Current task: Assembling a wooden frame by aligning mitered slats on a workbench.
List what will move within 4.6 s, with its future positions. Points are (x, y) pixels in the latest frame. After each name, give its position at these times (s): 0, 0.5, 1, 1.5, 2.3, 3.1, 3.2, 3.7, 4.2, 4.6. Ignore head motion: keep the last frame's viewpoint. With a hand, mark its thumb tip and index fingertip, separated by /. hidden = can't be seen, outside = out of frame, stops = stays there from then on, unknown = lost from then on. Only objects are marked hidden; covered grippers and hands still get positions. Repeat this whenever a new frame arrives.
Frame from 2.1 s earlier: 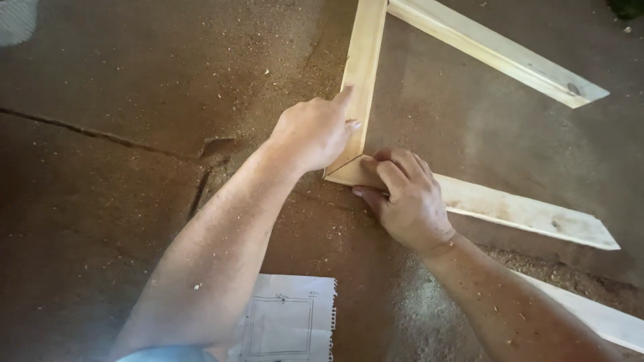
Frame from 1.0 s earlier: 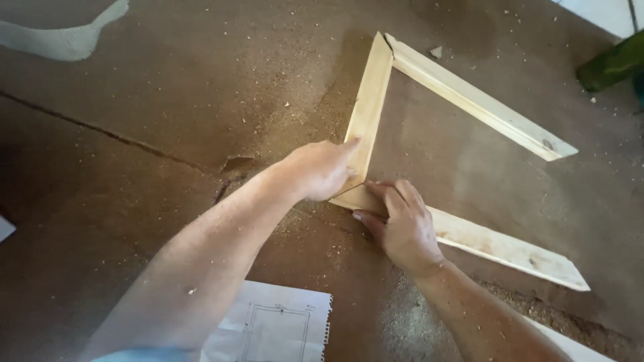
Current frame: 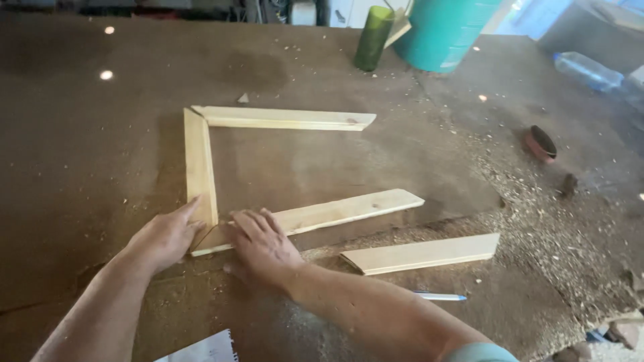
short mitered wooden slat: (425, 254) (425, 254) (425, 254) (431, 256) (456, 261) (419, 156) (412, 153) (406, 151) (394, 136) (390, 137)
left hand: (193, 234)/(201, 198) (214, 225)/(202, 201) (283, 194)/(261, 179) (330, 178)/(305, 168) (337, 183)/(311, 174) (334, 186)/(312, 177) (335, 186)/(313, 177) (337, 186)/(311, 176) (335, 188)/(312, 177) (332, 190)/(311, 177)
right hand: (229, 270)/(229, 238) (367, 341)/(350, 296) (467, 293)/(463, 256) (456, 280)/(450, 245) (486, 270)/(473, 249) (435, 186)/(432, 166) (430, 184)/(429, 163) (413, 168)/(413, 154) (397, 153)/(398, 141) (386, 150)/(389, 136)

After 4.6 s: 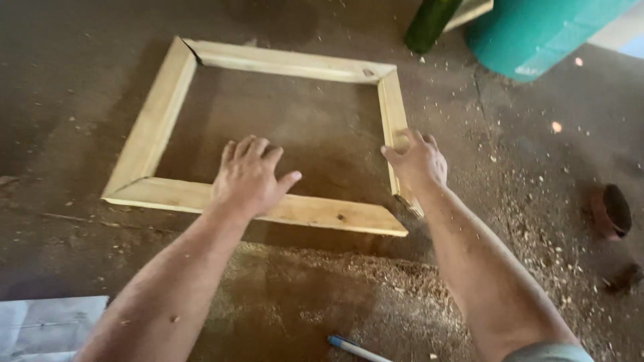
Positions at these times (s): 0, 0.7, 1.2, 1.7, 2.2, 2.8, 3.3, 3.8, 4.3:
short mitered wooden slat: (399, 136) (400, 143) (399, 145) (397, 148) (399, 149) (402, 151) (405, 153) (403, 151) (395, 150)
right hand: (386, 150)/(399, 134) (384, 159)/(396, 141) (385, 160)/(395, 141) (381, 165)/(391, 146) (382, 168)/(395, 147) (406, 238)/(400, 212) (407, 236)/(401, 212) (390, 181)/(402, 151) (382, 183)/(386, 154)

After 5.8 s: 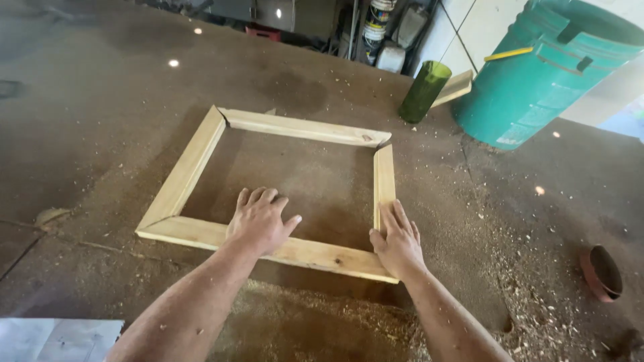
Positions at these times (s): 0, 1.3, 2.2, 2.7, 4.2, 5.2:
left hand: (297, 221)/(285, 204) (297, 223)/(287, 205) (296, 222)/(281, 209) (271, 217)/(278, 207) (187, 183)/(199, 151) (189, 182)/(196, 150)
right hand: (371, 233)/(379, 207) (402, 293)/(396, 262) (367, 262)/(363, 248) (285, 216)/(294, 203) (286, 217)/(293, 201) (281, 215)/(289, 204)

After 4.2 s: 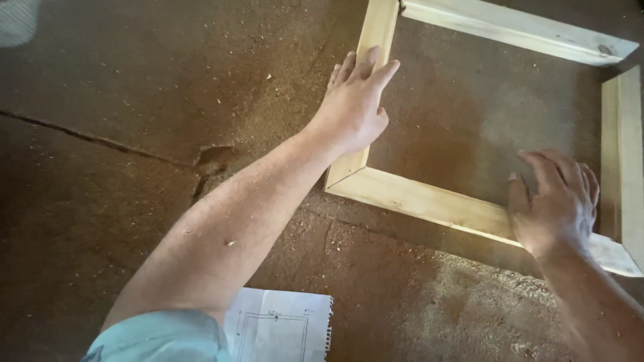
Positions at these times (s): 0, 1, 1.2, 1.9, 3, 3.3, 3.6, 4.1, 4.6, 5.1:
left hand: (376, 111)/(395, 58) (376, 109)/(387, 55) (375, 108)/(387, 54) (375, 109)/(384, 52) (377, 107)/(387, 53) (377, 108)/(388, 56) (382, 112)/(393, 57) (384, 109)/(394, 60) (390, 110)/(401, 65) (391, 110)/(399, 65)

